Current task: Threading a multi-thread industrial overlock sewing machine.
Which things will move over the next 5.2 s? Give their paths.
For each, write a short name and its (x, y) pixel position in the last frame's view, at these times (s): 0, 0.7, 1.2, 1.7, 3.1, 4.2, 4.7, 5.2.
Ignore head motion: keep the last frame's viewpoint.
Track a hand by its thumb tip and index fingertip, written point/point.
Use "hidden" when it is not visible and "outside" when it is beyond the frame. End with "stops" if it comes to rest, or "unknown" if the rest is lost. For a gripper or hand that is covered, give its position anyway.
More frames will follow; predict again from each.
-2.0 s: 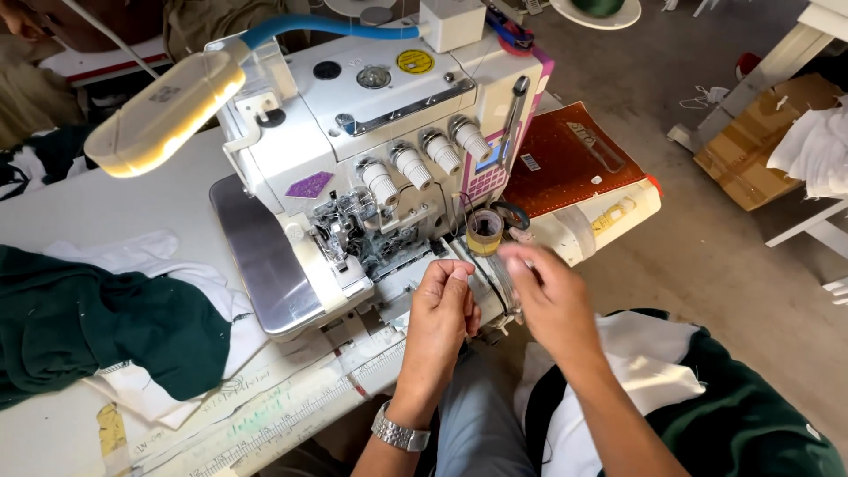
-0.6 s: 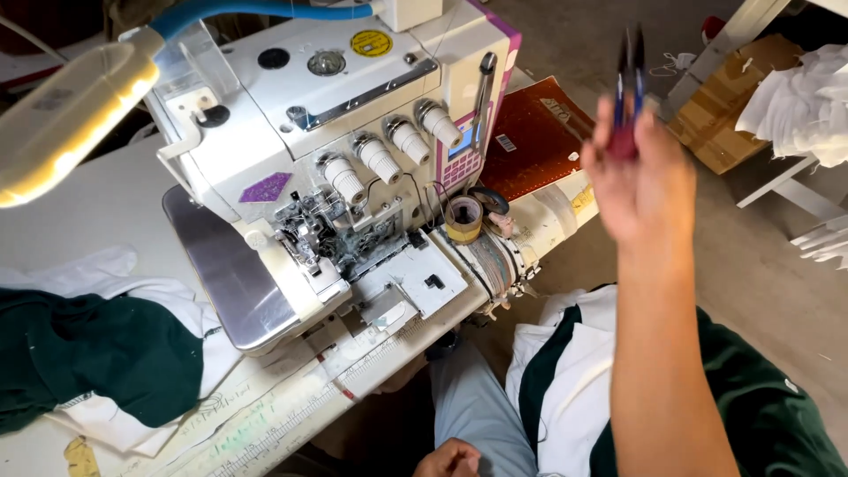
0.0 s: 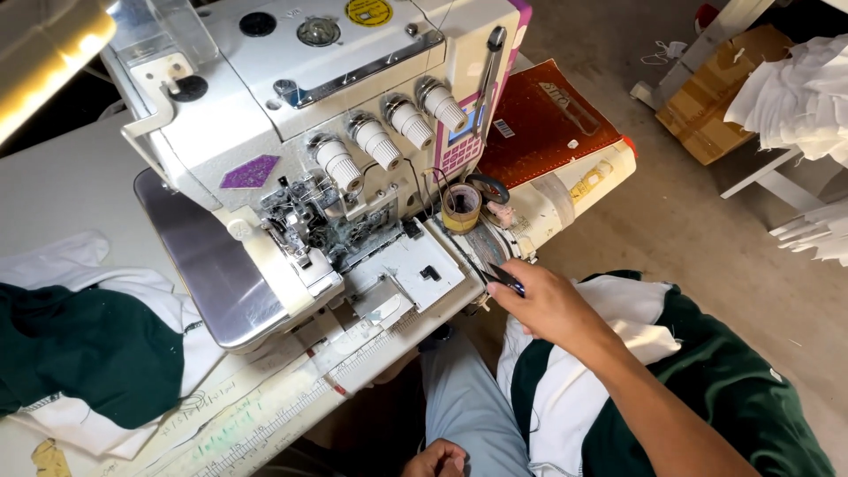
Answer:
blue and red thread snips: (504, 277) outside outside outside stops
thin sewing thread: hidden hidden hidden (468, 237) (440, 260) (398, 213) (379, 201) (379, 210)
right hand: (496, 293)/(501, 293) outside outside (472, 248)/(470, 235) (458, 264)/(445, 256) (409, 210)/(403, 214) (389, 192)/(384, 193) (384, 204)/(379, 205)

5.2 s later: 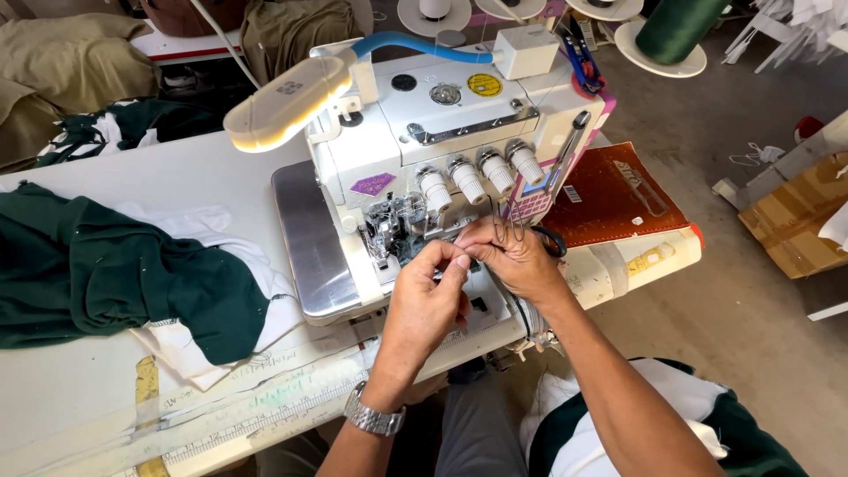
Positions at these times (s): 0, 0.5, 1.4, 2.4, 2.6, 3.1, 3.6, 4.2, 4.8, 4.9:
thin sewing thread: (462, 249) (436, 248) (442, 239) (453, 229) (452, 234) (450, 234) (458, 232) (452, 232) (457, 228) (455, 241)
left hand: (458, 259)/(470, 267) (390, 277)/(391, 265) (430, 253)/(433, 252) (458, 246)/(448, 236) (448, 247)/(450, 248) (429, 246)/(433, 253) (456, 249)/(453, 254) (420, 242)/(426, 231) (444, 252)/(452, 230) (458, 262)/(459, 257)
right hand: (466, 246)/(461, 245) (462, 244)/(461, 243) (459, 245)/(453, 241) (461, 239)/(460, 240) (462, 240)/(461, 238) (463, 233)/(465, 227) (466, 236)/(463, 234) (468, 243)/(468, 240) (464, 248)/(469, 248) (464, 247)/(469, 247)

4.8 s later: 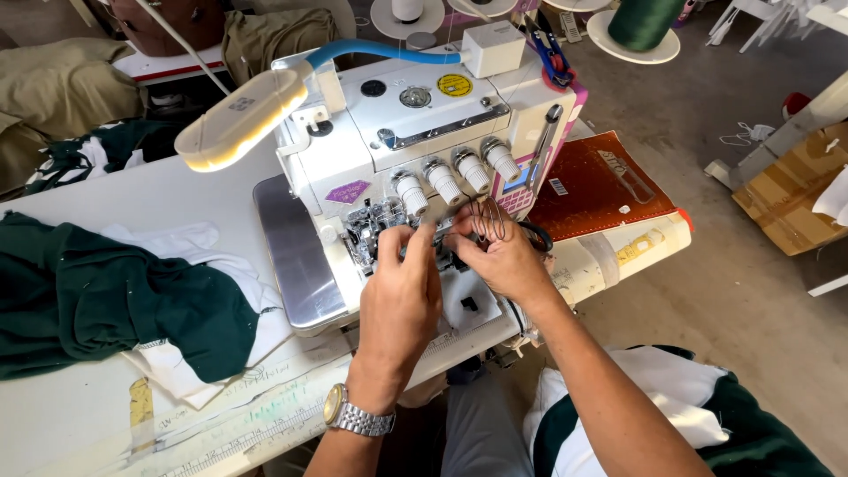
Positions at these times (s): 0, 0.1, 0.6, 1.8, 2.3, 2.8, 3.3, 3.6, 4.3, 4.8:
left hand: (428, 255)/(434, 233) (442, 264)/(443, 259) (438, 257)/(434, 240) (443, 252)/(448, 247) (443, 250)/(450, 246) (441, 252)/(447, 249) (443, 247)/(446, 241) (443, 251)/(442, 249) (432, 267)/(421, 253) (451, 260)/(435, 256)
right hand: (451, 249)/(456, 248) (450, 248)/(456, 248) (451, 248)/(455, 246) (457, 235)/(458, 231) stops

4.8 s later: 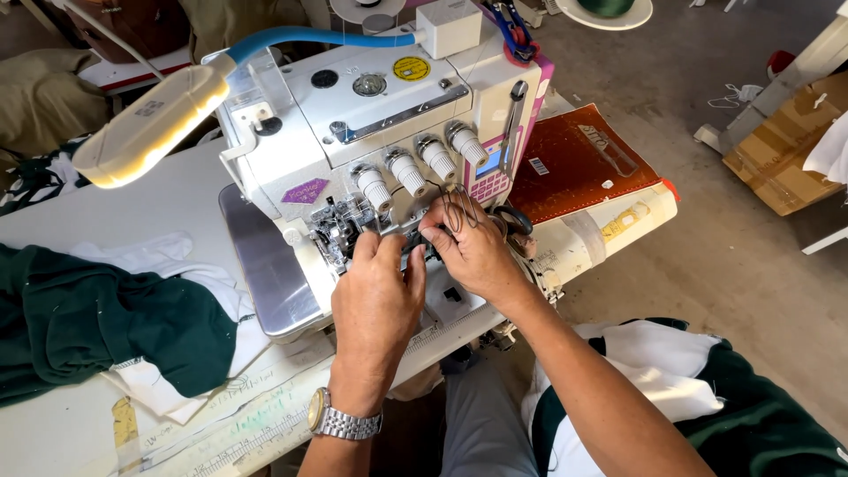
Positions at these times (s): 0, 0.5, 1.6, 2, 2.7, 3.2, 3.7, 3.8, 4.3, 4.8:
thin sewing thread: (413, 232) (413, 230) (415, 229) (416, 227) (417, 228) (422, 231) (491, 190) (477, 186) hidden hidden
left hand: (420, 251)/(404, 248) (396, 261)/(409, 241) (402, 251)/(410, 248) (404, 256)/(412, 260) (407, 257)/(416, 257) (418, 246)/(434, 253) (462, 322)/(463, 314) (476, 337)/(476, 336) (434, 444)/(441, 438) (447, 406)/(409, 351)
right hand: (424, 228)/(424, 224) (424, 226)/(424, 224) (425, 223)/(422, 221) (421, 223)/(426, 223) (428, 226)/(429, 225) (426, 225)/(425, 222) (527, 118)/(508, 104) (474, 73)/(463, 73) outside (619, 255)/(606, 245)

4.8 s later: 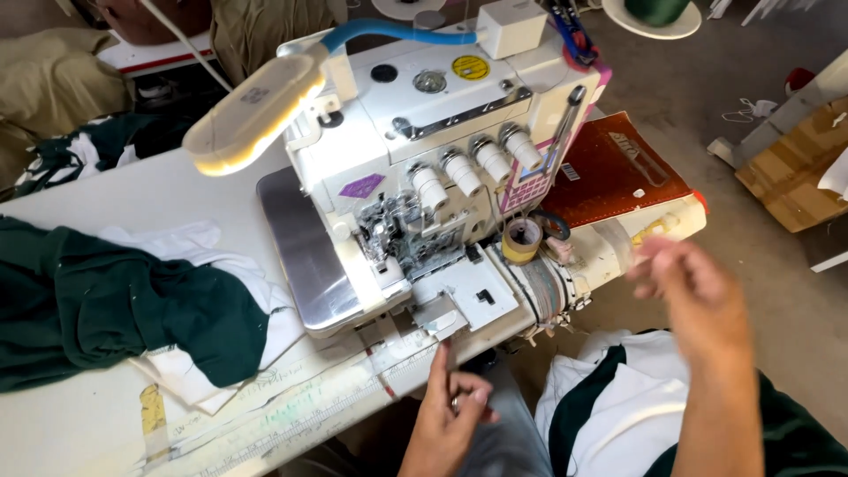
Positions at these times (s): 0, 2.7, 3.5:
green and white garment: (139, 311) (89, 261) (168, 371)
left hand: (481, 395)/(442, 340) (109, 275)/(108, 268) outside
right hand: (660, 256)/(646, 247) outside (356, 474)/(341, 462)

